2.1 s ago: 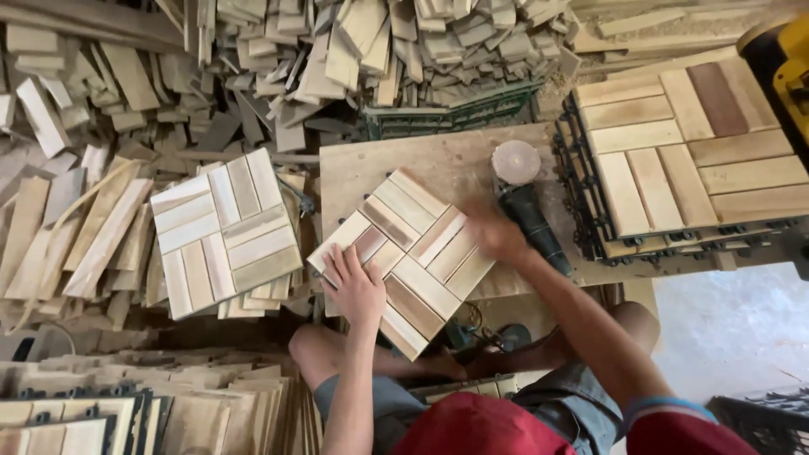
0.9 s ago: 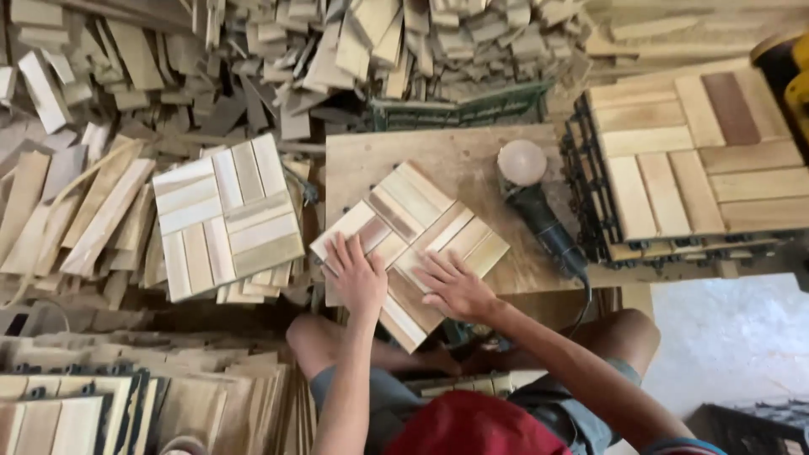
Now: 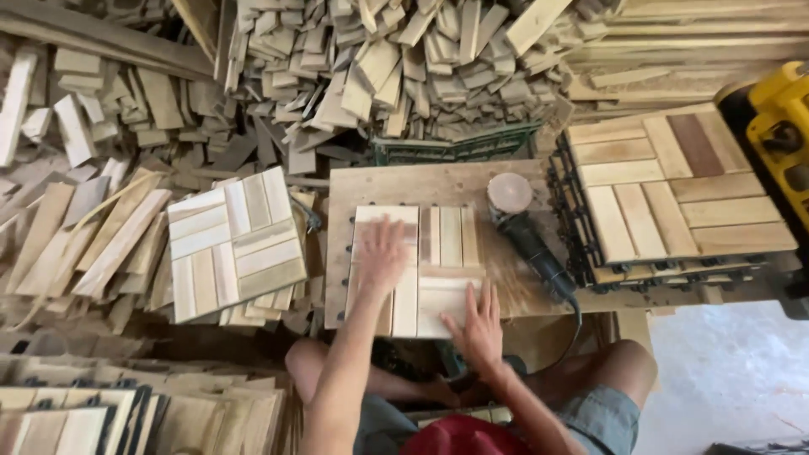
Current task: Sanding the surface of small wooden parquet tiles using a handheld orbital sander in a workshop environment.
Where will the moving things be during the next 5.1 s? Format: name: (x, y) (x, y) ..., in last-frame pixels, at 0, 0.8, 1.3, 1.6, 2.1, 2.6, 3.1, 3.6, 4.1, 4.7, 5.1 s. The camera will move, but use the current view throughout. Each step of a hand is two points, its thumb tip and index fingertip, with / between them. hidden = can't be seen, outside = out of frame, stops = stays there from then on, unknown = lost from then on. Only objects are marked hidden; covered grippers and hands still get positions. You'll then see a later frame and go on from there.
wooden parquet tile: (418, 270) (403, 253) (405, 249) (406, 249) (407, 253) (409, 256) (403, 265) stops
left hand: (408, 245)/(401, 219) (401, 283)/(388, 260) (400, 280)/(390, 256) (401, 280)/(389, 256) (405, 284)/(390, 255) (361, 252)/(347, 226) (373, 282)/(354, 264) (373, 274)/(359, 254) (368, 276)/(355, 256) (364, 278)/(352, 259) (372, 277)/(358, 259)
right hand: (442, 317)/(471, 282) (453, 233)/(461, 207) (451, 221)/(464, 205) (405, 258)/(392, 233) (446, 218)/(456, 200) (425, 324)/(440, 291) (453, 291)/(480, 266) (416, 328)/(416, 290) (389, 319)/(386, 287) (411, 277)/(409, 251) (406, 295)/(400, 264)

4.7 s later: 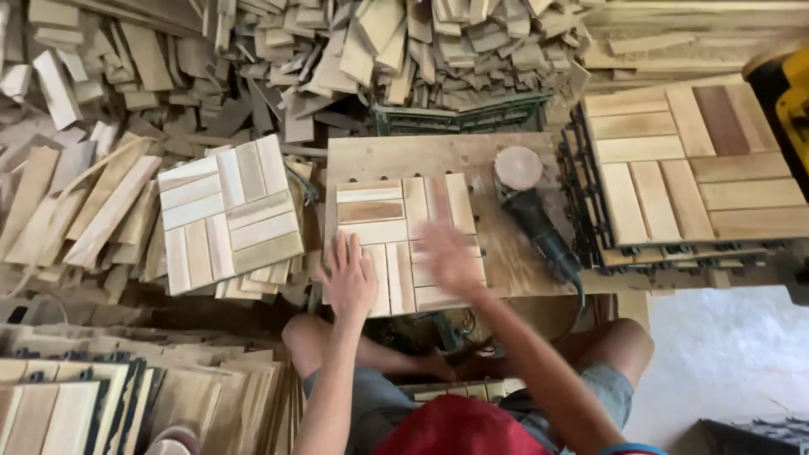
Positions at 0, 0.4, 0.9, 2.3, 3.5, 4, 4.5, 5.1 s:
wooden parquet tile: (408, 243) (408, 244) (406, 237) (433, 243) (423, 246) stops
round sandpaper disc: hidden hidden outside (238, 371) (490, 284) (483, 278) (498, 276) (495, 280)
left hand: (366, 256)/(354, 236) (374, 255)/(360, 236) (359, 242)/(347, 223) (406, 261)/(393, 245) (410, 271)/(388, 253) stops
right hand: (414, 256)/(413, 229) (408, 274)/(404, 243) (426, 227)/(433, 200) (234, 372)/(220, 369) (494, 305)/(482, 277) (471, 287)/(464, 282) (495, 281)/(484, 278) (499, 282)/(486, 285)

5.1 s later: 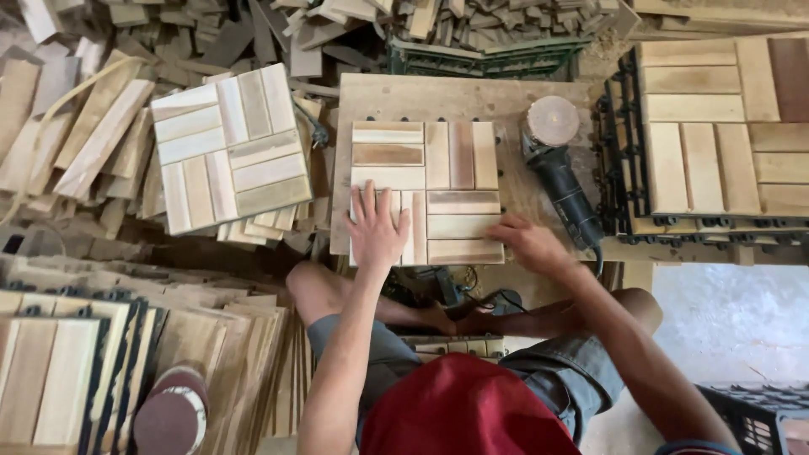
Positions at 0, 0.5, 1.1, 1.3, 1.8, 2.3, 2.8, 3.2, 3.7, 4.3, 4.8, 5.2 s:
round sandpaper disc: (494, 235) (467, 229) (528, 232) (462, 234) (554, 239) (517, 240) (478, 210) (440, 206) (496, 217) (547, 219) (517, 213) (444, 209)
right hand: (498, 237)/(485, 239) (469, 234)/(461, 235) (530, 239)/(520, 232) (465, 238)/(452, 235) (555, 250)/(547, 236) (514, 245)/(511, 236) (487, 213)/(470, 210) (455, 208)/(441, 209) (489, 221)/(485, 214) (536, 211)/(542, 213) (517, 206)/(516, 210) (454, 217)/(463, 212)

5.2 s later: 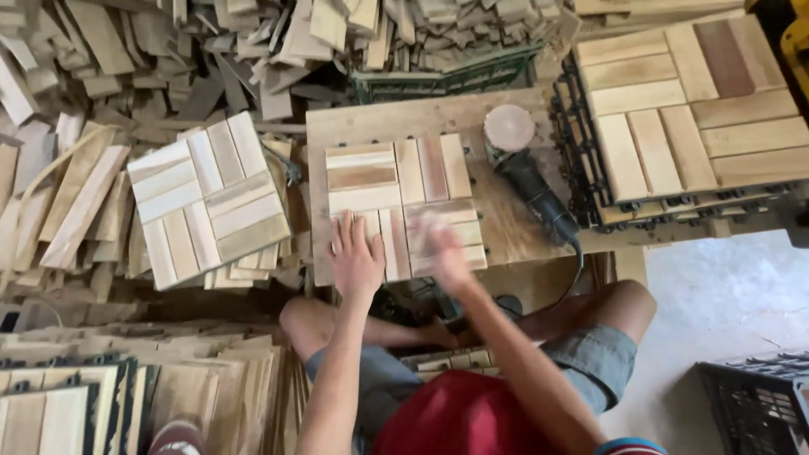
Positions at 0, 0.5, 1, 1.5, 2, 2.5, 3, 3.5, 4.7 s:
wooden parquet tile: (402, 206) (402, 209) (405, 211) (402, 203) (404, 210) (404, 209) (404, 212) (402, 210) (383, 214)
round sandpaper disc: (425, 227) (406, 263) (423, 259) (448, 230) (496, 222) (436, 222) (414, 230) (497, 217) (429, 243)
left hand: (379, 239)/(364, 222) (380, 242)/(361, 223) (382, 243)/(364, 223) (382, 242)/(364, 223) (381, 241)/(363, 223) (380, 240)/(363, 222) (382, 241)/(366, 222) (382, 240)/(364, 220) (391, 255)/(369, 231)
right hand: (435, 235)/(444, 228) (408, 277)/(404, 259) (444, 266)/(442, 255) (458, 229)/(455, 231) (494, 223)/(485, 220) (446, 227)/(433, 228) (428, 241)/(414, 227) (498, 222)/(497, 215) (424, 248)/(424, 246)

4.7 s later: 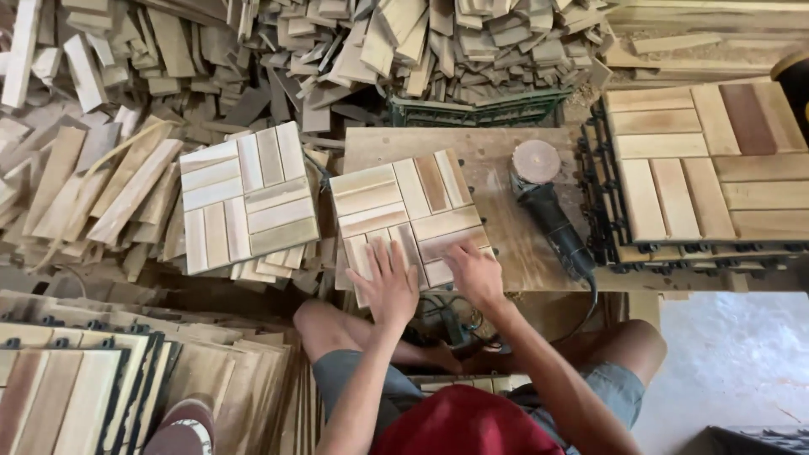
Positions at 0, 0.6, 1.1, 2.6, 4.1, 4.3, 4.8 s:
round sandpaper disc: (450, 255) (495, 240) (432, 248) (488, 243) (478, 221) (512, 213) (477, 219)
right hand: (445, 260)/(445, 258) (505, 244)/(488, 246) (444, 254)/(432, 254) (491, 248)/(479, 247) (476, 236)/(476, 227) (509, 219)/(506, 216) (478, 229)/(476, 223)

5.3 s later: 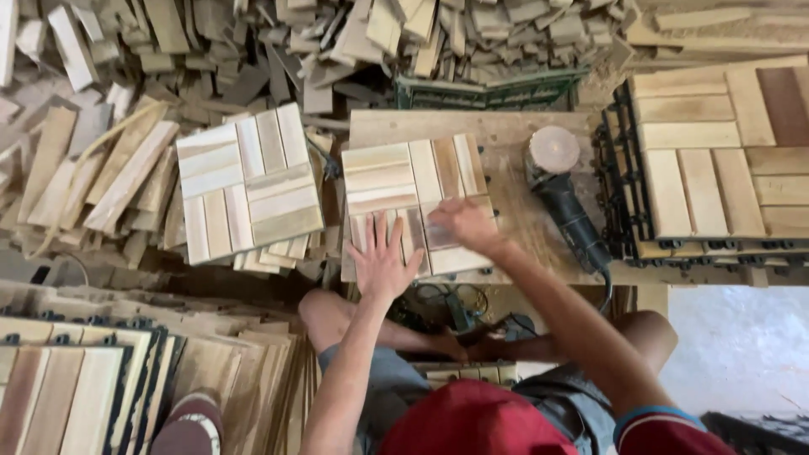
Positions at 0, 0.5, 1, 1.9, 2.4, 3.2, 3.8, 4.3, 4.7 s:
round sandpaper disc: (436, 217) (461, 193) (500, 183) (439, 194) (429, 193) (422, 196) (494, 206) (489, 259) (447, 302)
left hand: (425, 250)/(402, 222) (427, 249)/(404, 221) (426, 250)/(401, 222) (420, 250)/(398, 227) (420, 246)/(399, 226) (421, 247)/(400, 225) (423, 251)/(399, 226) (409, 287)/(398, 238) (373, 225)/(351, 200)
right hand: (437, 232)/(434, 225) (460, 200)/(454, 200) (501, 190)/(495, 189) (444, 197)/(438, 199) (436, 199)/(431, 201) (428, 201)/(421, 204) (492, 210)/(491, 204) (476, 268)/(480, 255) (447, 304)/(450, 298)

